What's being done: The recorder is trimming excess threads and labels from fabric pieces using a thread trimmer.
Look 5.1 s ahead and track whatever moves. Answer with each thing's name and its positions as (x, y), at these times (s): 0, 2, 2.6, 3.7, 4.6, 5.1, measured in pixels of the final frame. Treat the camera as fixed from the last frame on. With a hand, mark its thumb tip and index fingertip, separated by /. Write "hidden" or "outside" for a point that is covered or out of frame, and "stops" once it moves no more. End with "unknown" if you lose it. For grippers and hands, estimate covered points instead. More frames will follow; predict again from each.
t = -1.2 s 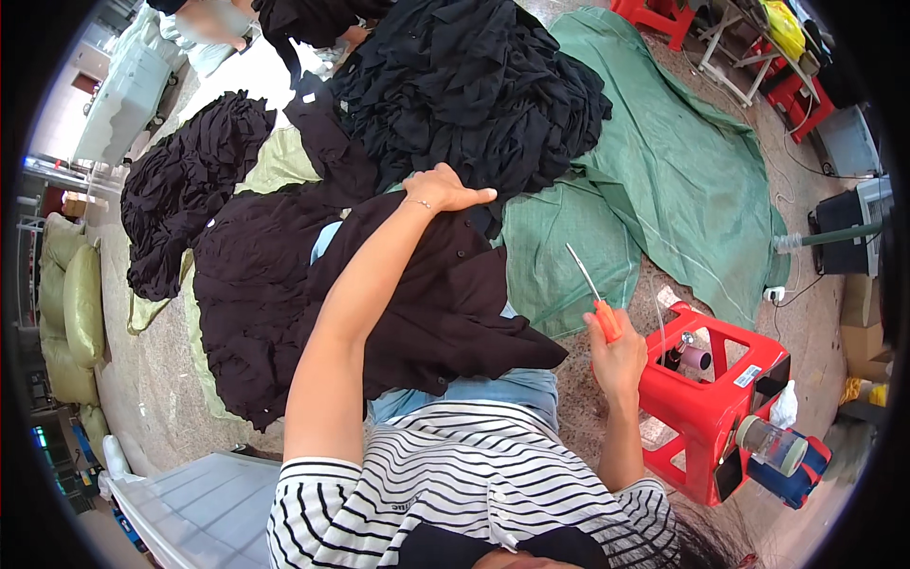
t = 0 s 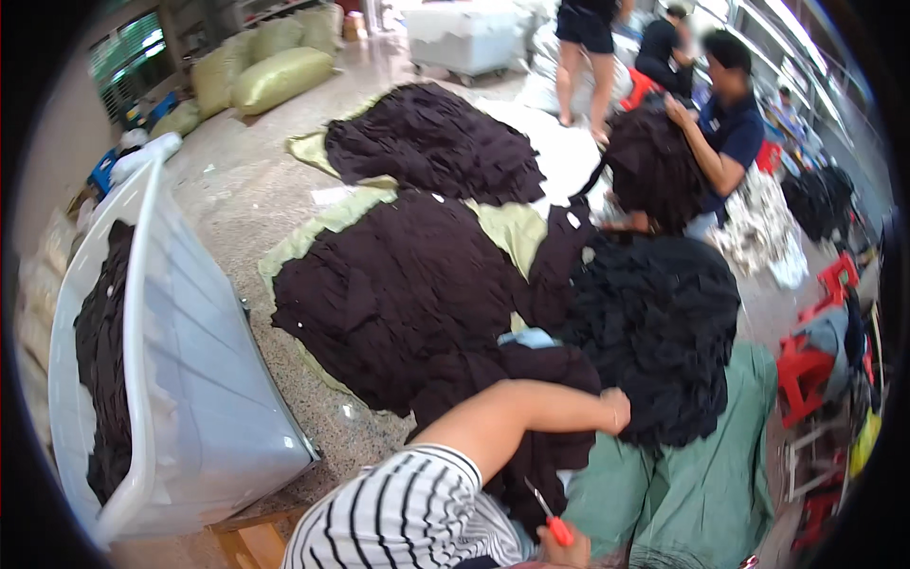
orange air blow gun with metal nozzle: (559, 531) (557, 522) (552, 526) (580, 520) (556, 516) (674, 424)
dark brown buttoned shirt: (515, 398) (508, 404) (529, 300) (504, 437) (494, 439) (547, 408)
right hand: (539, 537)/(545, 531) (532, 525)/(548, 526) (527, 529)/(544, 535) (555, 518)/(567, 521) (544, 516)/(568, 498) (666, 422)/(684, 414)

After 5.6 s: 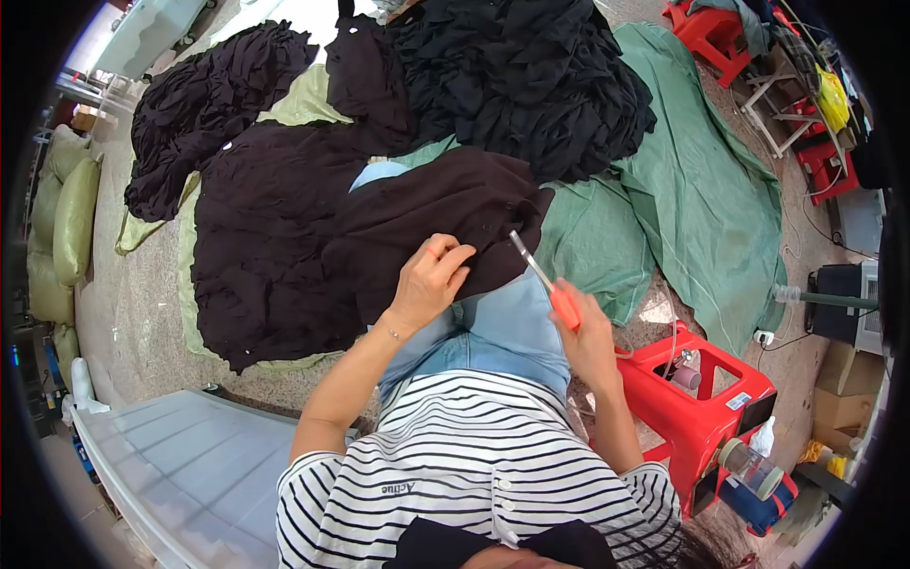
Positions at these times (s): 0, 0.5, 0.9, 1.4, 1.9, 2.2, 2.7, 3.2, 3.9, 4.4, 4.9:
orange air blow gun with metal nozzle: (564, 307) (554, 333) (484, 360) (468, 348) stops
dark brown buttoned shirt: (434, 220) (434, 225) (429, 231) (440, 227) (430, 217) (451, 231) (433, 228) stops
small black thread snips: hidden hidden hidden hidden hidden hidden hidden (526, 274) (489, 270) stops
left hand: (462, 266)/(466, 253) (454, 270)/(451, 257) (413, 268)/(413, 264) (414, 290)/(430, 293) (419, 270)/(440, 274) (443, 262)/(459, 266) (458, 268)/(464, 267) stops
right hand: (553, 312)/(562, 280) (540, 338)/(552, 314) (499, 361)/(481, 329) (517, 340)/(522, 311) (716, 441)/(725, 442) (706, 443)/(721, 446) (716, 436)/(725, 431) (528, 285)/(531, 265) (490, 277)/(497, 263) (495, 271)/(500, 261) (493, 271)/(500, 259)

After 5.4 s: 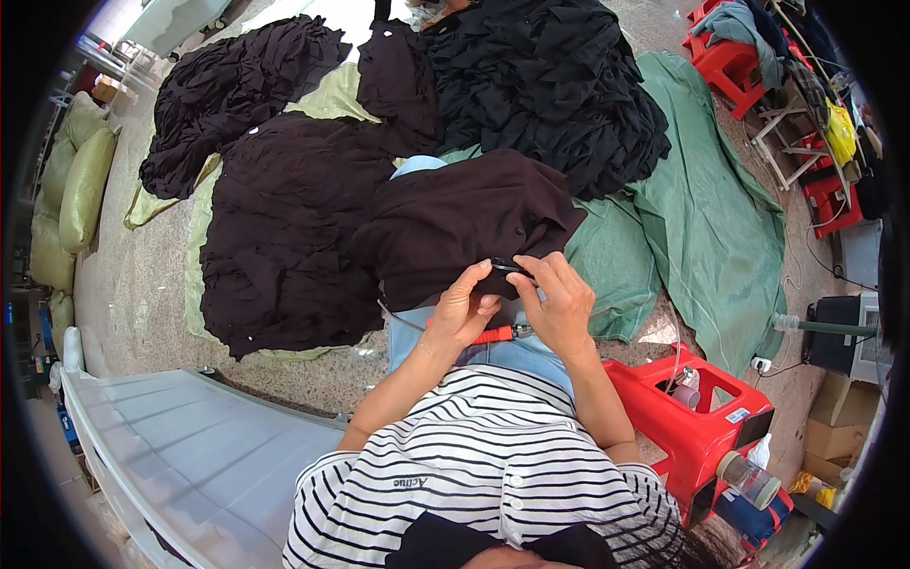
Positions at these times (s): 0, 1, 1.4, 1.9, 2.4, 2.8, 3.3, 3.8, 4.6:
orange air blow gun with metal nozzle: (489, 336) (489, 336) (489, 336) (489, 336) (455, 330) (533, 350) (553, 341) (575, 332) (574, 320)
small black thread snips: (512, 269) (694, 368) (714, 423) (724, 439) hidden hidden hidden hidden hidden
left hand: (485, 261)/(490, 270) (462, 280)/(470, 291) (469, 286)/(484, 319) (461, 291)/(462, 300) (470, 260)/(479, 248) (483, 267)/(493, 253) (486, 267)/(488, 258) (497, 252)/(496, 243) (509, 238)/(512, 228)
right hand: (515, 276)/(523, 261) (700, 367)/(713, 359) (711, 424)/(724, 419) (718, 444)/(730, 441) (485, 347)/(471, 329) (536, 364)/(538, 330) (541, 350)/(562, 347) (558, 338)/(576, 335) (559, 329)/(582, 334)

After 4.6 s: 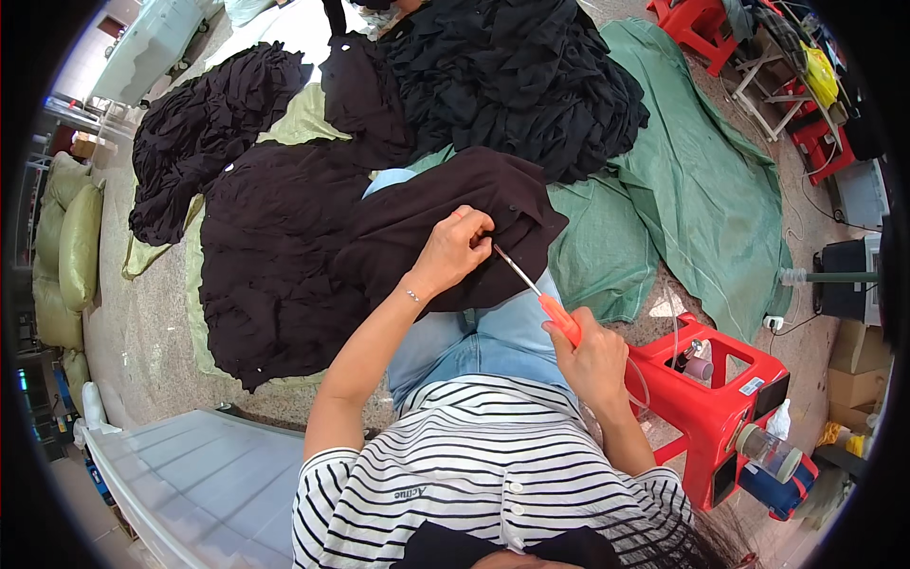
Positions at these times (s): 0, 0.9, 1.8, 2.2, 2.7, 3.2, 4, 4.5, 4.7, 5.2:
orange air blow gun with metal nozzle: (560, 319) (578, 335) (567, 357) (590, 347) (627, 319) (637, 296) (614, 265) (621, 271) (626, 272) (653, 301)
dark brown buttoned shirt: (452, 228) (450, 222) (449, 227) (449, 228) (444, 239) (433, 254) (320, 20) (365, 89) stops
left hand: (487, 240)/(488, 229) (476, 264)/(475, 248) (485, 293)/(472, 279) (513, 259)/(507, 253) (518, 205)/(488, 160) (524, 284)/(550, 215) outside (361, 306)/(354, 273) (344, 352)/(348, 318) (352, 333)/(357, 307)
right hand: (549, 327)/(574, 329) (562, 340)/(582, 338) (555, 363)/(577, 361) (573, 352)/(594, 352) (604, 319)/(617, 322) (621, 298)/(632, 303) (608, 274)/(621, 275) (618, 280)/(632, 264) (626, 285)/(638, 264) (644, 299)/(663, 293)

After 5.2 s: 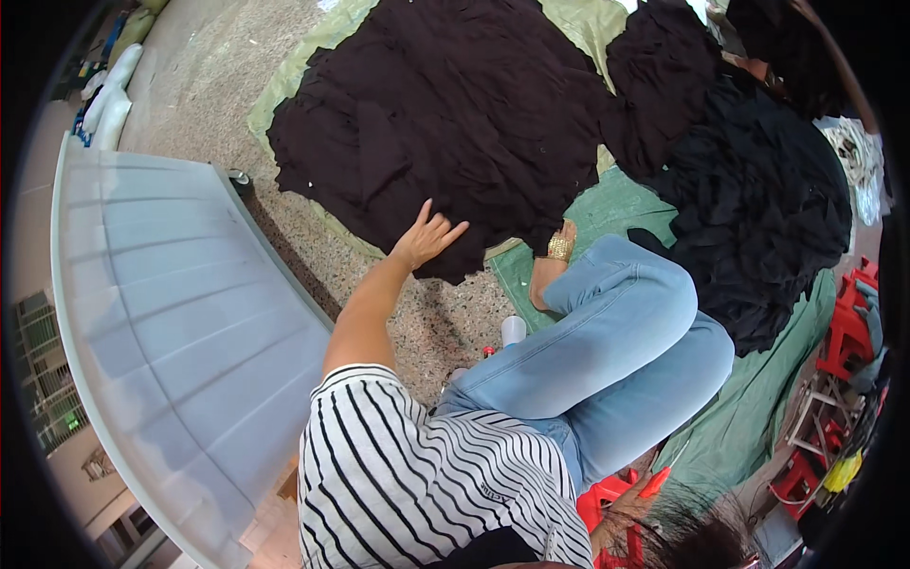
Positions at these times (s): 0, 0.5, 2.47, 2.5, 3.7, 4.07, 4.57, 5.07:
orange air blow gun with metal nozzle: (653, 485) (652, 500) (680, 447) (686, 445) (725, 452) outside outside hidden
dark brown buttoned shirt: (419, 164) (409, 167) (646, 386) (646, 386) (642, 427) (650, 517) outside hidden
stack of dark brown shirts: (419, 156) (407, 161) (713, 525) stops
left hand: (435, 242)/(464, 227) (423, 241)/(432, 233) (559, 409)/(564, 371) (565, 394)/(571, 356) (549, 448)/(567, 432) (567, 452)/(659, 420) (485, 526)/(508, 530) unknown
right hand: (649, 474)/(657, 478) (657, 478)/(662, 484) (677, 442)/(690, 439) (682, 438)/(697, 436) (704, 448)/(731, 432) outside outside unknown

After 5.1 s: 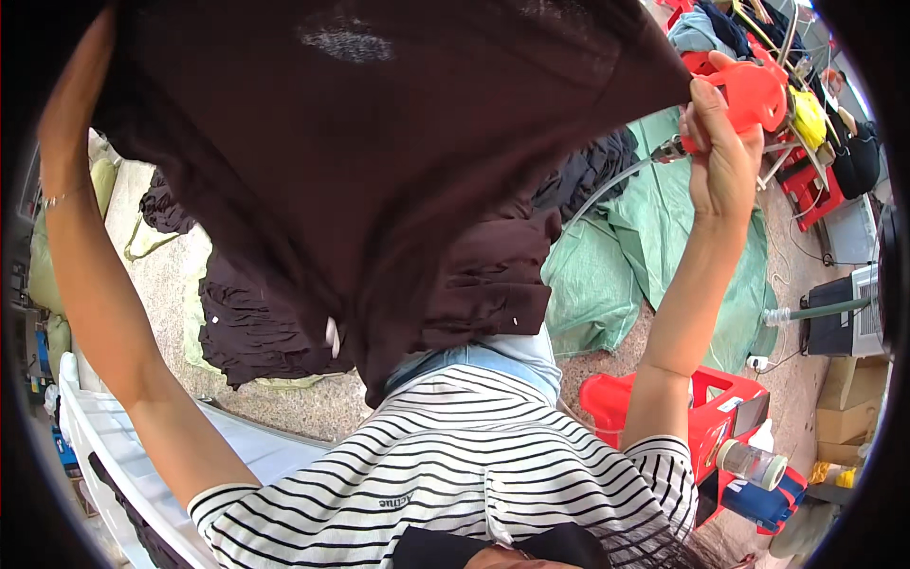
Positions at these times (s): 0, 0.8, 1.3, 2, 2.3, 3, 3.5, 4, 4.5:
orange air blow gun with metal nozzle: (745, 100) (574, 308) (524, 352) (433, 348) stops
small black thread snips: hidden hidden hidden (720, 447) (718, 435) (477, 271) (441, 259) (644, 315) (724, 444)
dark brown buttoned shirt: (370, 135) (459, 273) (452, 278) (445, 265) (440, 261) (459, 266) (454, 261) (448, 270) (448, 270)
right hand: (698, 83)/(711, 58) (561, 317)/(575, 282) (517, 362)/(521, 330) (696, 403)/(713, 407) (695, 422)/(720, 440) (482, 282)/(487, 262) (449, 272)/(456, 257) (633, 312)/(647, 306) (713, 447)/(724, 446)

